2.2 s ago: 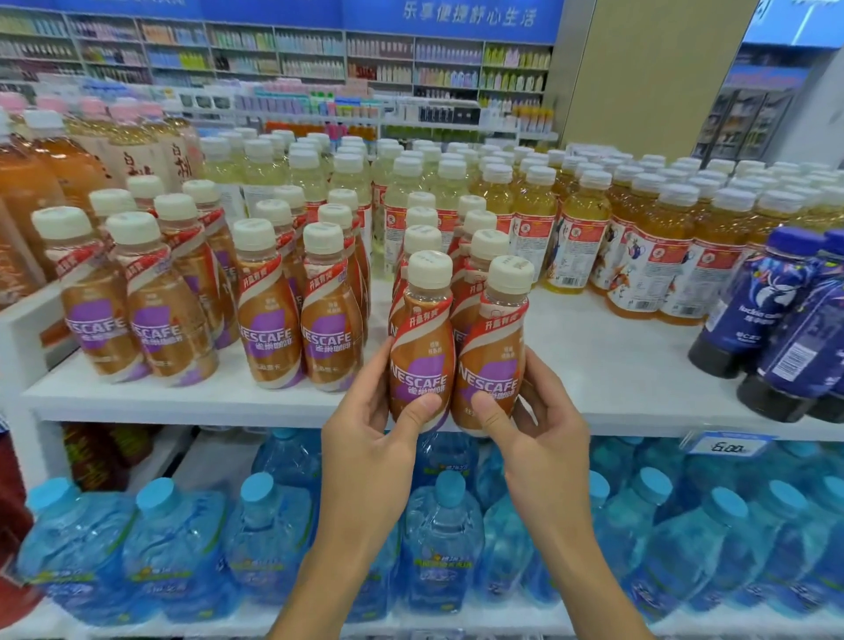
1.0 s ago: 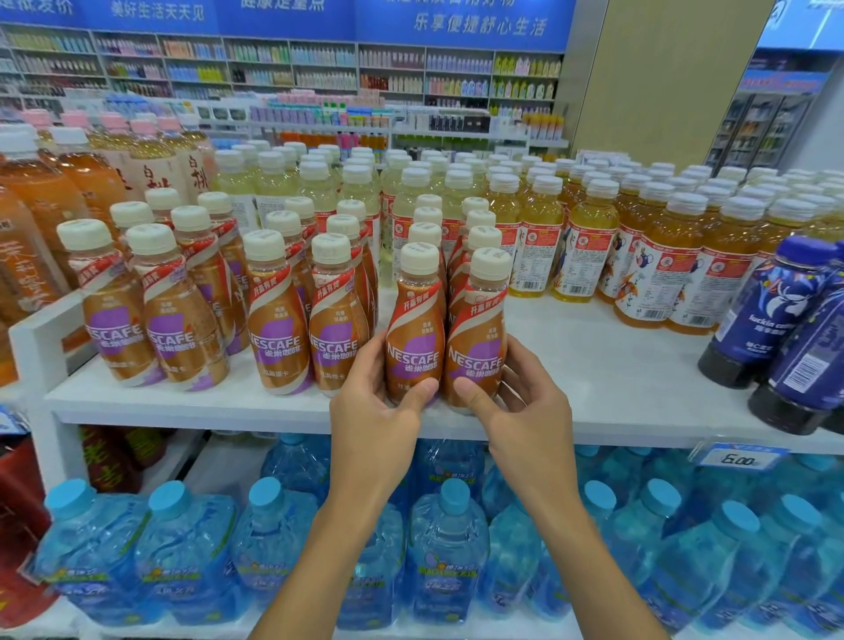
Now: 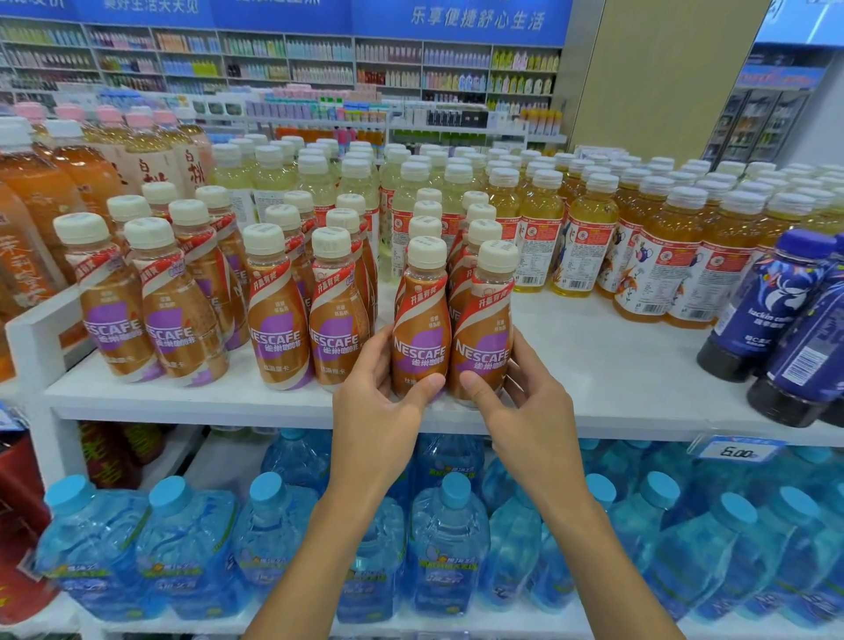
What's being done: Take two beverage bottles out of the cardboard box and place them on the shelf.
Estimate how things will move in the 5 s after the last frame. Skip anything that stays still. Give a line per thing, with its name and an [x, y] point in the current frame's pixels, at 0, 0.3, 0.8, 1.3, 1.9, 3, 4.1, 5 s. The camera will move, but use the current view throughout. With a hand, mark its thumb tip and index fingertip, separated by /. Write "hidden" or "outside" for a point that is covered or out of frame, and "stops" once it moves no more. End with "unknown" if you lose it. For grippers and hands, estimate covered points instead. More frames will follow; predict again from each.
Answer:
left hand: [442, 379]/[403, 321] [441, 379]/[404, 322] [441, 375]/[406, 320] [406, 458]/[376, 399] outside unknown
right hand: [463, 374]/[489, 324] [460, 374]/[491, 321] [460, 376]/[495, 337] [512, 475]/[526, 432] outside unknown

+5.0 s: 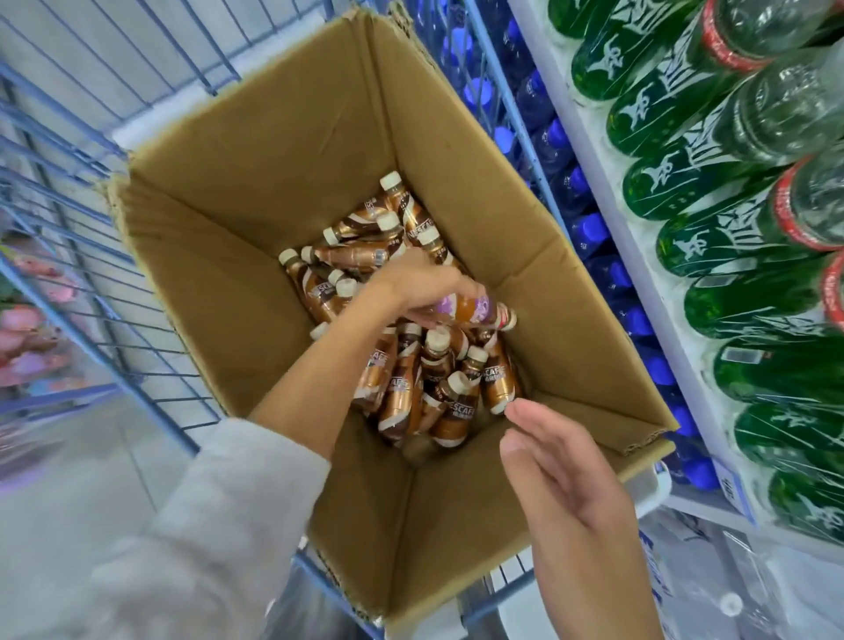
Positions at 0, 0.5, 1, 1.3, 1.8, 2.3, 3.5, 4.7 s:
Nescafe bottle with purple label: [462, 310] [195, 295] [148, 282] [123, 288] outside hidden hidden hidden
Nescafe bottle with dark brown label: hidden hidden [371, 369] [421, 366] [533, 497] hidden hidden hidden
left hand: [484, 289]/[454, 288] [222, 377]/[277, 321] [203, 347]/[255, 300] [187, 361]/[236, 310] [80, 492]/[230, 329] unknown
right hand: [497, 442]/[499, 411] [395, 354]/[411, 346] [336, 357]/[394, 347] [402, 364]/[422, 353] [473, 571]/[490, 401] unknown

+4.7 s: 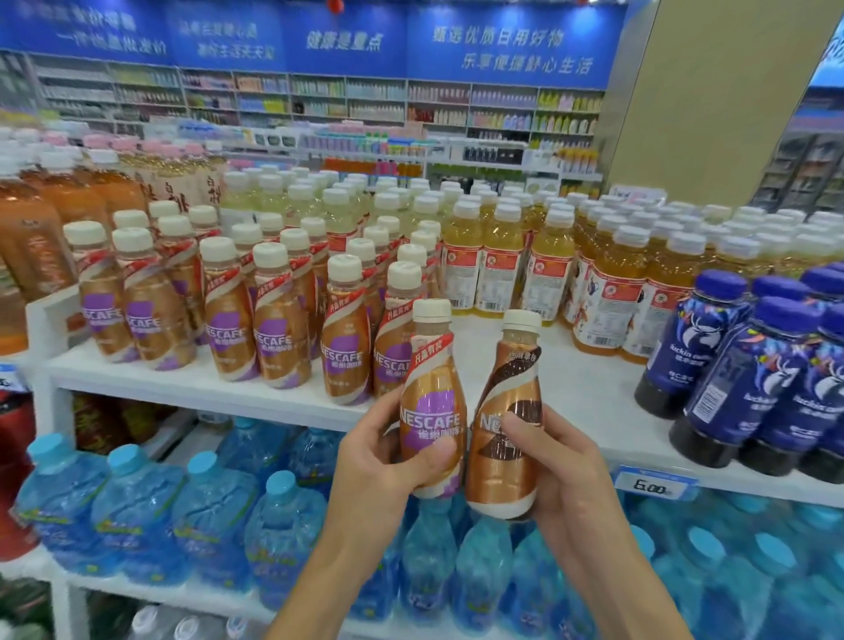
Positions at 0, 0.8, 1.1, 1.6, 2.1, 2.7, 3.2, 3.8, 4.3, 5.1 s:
Nescafe bottle with purple label: [431, 402] [464, 361] [463, 355] stops
Nescafe bottle with dark brown label: [508, 418] [542, 394] [543, 396] [538, 399] [550, 366] [521, 305] [519, 301] [517, 293] [516, 273] [516, 273]
left hand: [464, 448]/[437, 388] [486, 398]/[434, 349] [477, 397]/[433, 355] [477, 402]/[423, 357] [475, 402]/[423, 362] [475, 407]/[427, 361] [474, 409]/[425, 362] [473, 409]/[423, 362] [450, 419]/[412, 365] [327, 388]/[297, 352]
right hand: [503, 426]/[487, 405] [536, 407]/[526, 386] [536, 407]/[530, 386] [530, 412]/[526, 390] [535, 381]/[541, 356] [512, 320]/[521, 291] [501, 327]/[531, 302] [502, 318]/[529, 297] [486, 350]/[483, 336] [423, 391]/[460, 353]

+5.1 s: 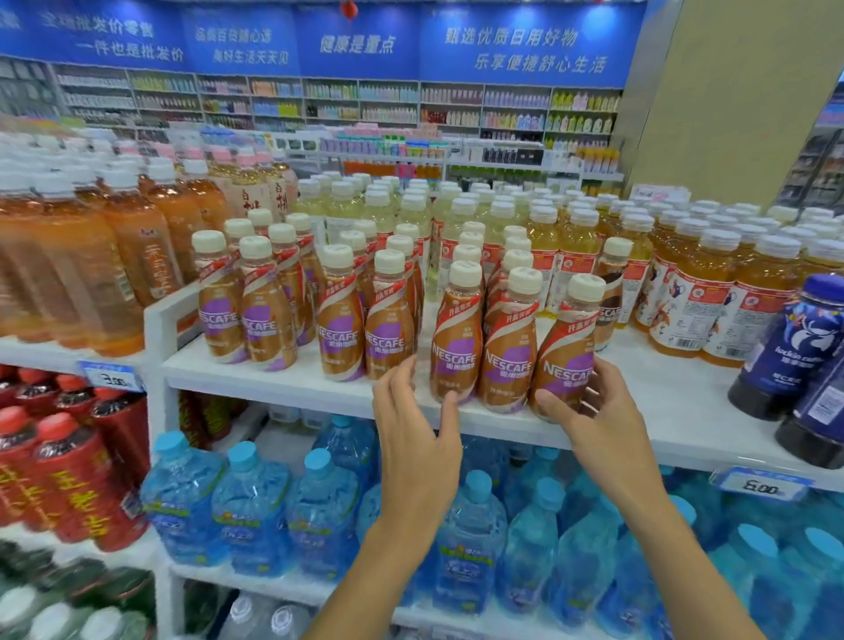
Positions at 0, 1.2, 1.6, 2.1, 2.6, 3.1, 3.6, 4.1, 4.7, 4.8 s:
Nescafe bottle with purple label: [567, 351] [605, 361] [472, 375] [240, 333] [249, 332] [245, 332] [253, 325] [270, 315] [281, 314] [284, 314]
Nescafe bottle with purple label: [220, 300] [220, 300] [224, 299] [219, 298] [226, 300] [224, 299] [226, 296] [243, 289] [248, 290] [251, 290]
Nescafe bottle with purple label: [266, 306] [266, 306] [266, 306] [266, 306] [266, 306] [266, 306] [266, 262] [279, 254] [285, 253] [288, 253]
left hand: [450, 389]/[418, 354] [257, 328]/[214, 282] [230, 335]/[210, 298] [227, 332]/[214, 289] [229, 336]/[218, 293] [232, 336]/[216, 291] [233, 335]/[220, 291] [248, 325]/[239, 289] [255, 327]/[243, 287] [258, 327]/[245, 286]
right hand: [537, 391]/[569, 355] [554, 395]/[593, 372] [372, 434]/[429, 400] [201, 380]/[237, 323] [212, 376]/[245, 323] [213, 375]/[237, 314] [222, 368]/[248, 309] [234, 350]/[274, 300] [244, 349]/[285, 301] [247, 350]/[286, 303]

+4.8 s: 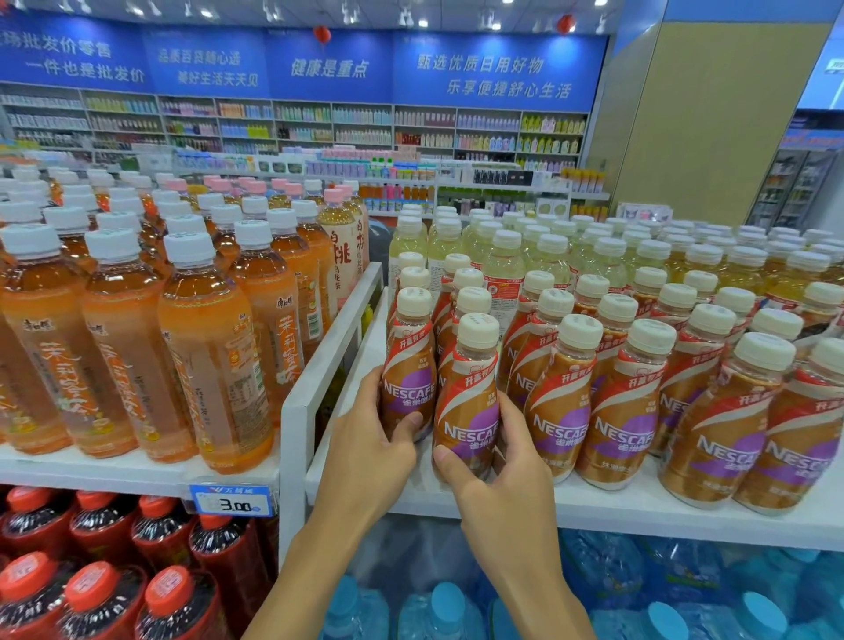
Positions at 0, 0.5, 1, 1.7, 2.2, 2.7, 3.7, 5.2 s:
Nescafe bottle with purple label: [468, 399] [469, 396] [464, 398] [467, 352] [459, 330] stops
Nescafe bottle with purple label: [409, 366] [410, 361] [411, 364] [414, 394] stops
Nescafe bottle with purple label: [561, 400] [561, 400] [561, 400] [561, 400] [561, 400] [554, 395] [478, 397] [474, 397]
Nescafe bottle with purple label: [464, 318] [465, 317] [465, 315] [458, 301] [460, 292] stops
left hand: [422, 414]/[398, 360] [423, 409]/[395, 355] [426, 409]/[398, 355] [427, 451]/[396, 399] [423, 451]/[391, 395] [423, 453]/[392, 397] [431, 454]/[399, 398] [436, 458]/[393, 398]
right hand: [434, 453]/[475, 385] [438, 449]/[481, 382] [432, 454]/[475, 384] [383, 457]/[432, 403] [548, 466]/[613, 422] [526, 428]/[590, 399] [465, 439]/[499, 386] [606, 426]/[641, 361]

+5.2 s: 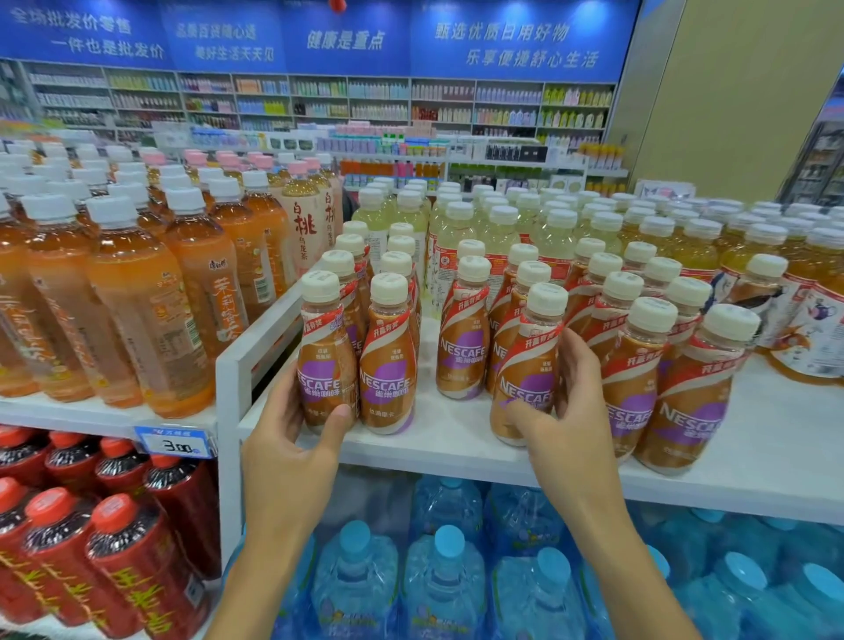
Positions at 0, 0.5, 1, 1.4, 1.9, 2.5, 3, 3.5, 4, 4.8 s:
Nescafe bottle with purple label: [529, 367] [526, 367] [522, 367] [513, 364] [509, 362] [492, 358] [489, 357] [445, 356] stops
Nescafe bottle with purple label: [463, 330] [463, 330] [463, 330] [463, 330] [455, 329] [437, 323] [425, 307] stops
Nescafe bottle with purple label: [512, 318] [510, 317] [507, 317] [505, 308] [497, 307] [479, 300] [480, 310] stops
left hand: [348, 409]/[311, 355] [349, 411]/[310, 357] [348, 409]/[308, 355] [349, 411]/[309, 359] [349, 410]/[309, 360] [348, 411]/[308, 360] [347, 411]/[309, 358] [348, 413]/[310, 358] [350, 413]/[310, 358] [405, 405]/[311, 335]

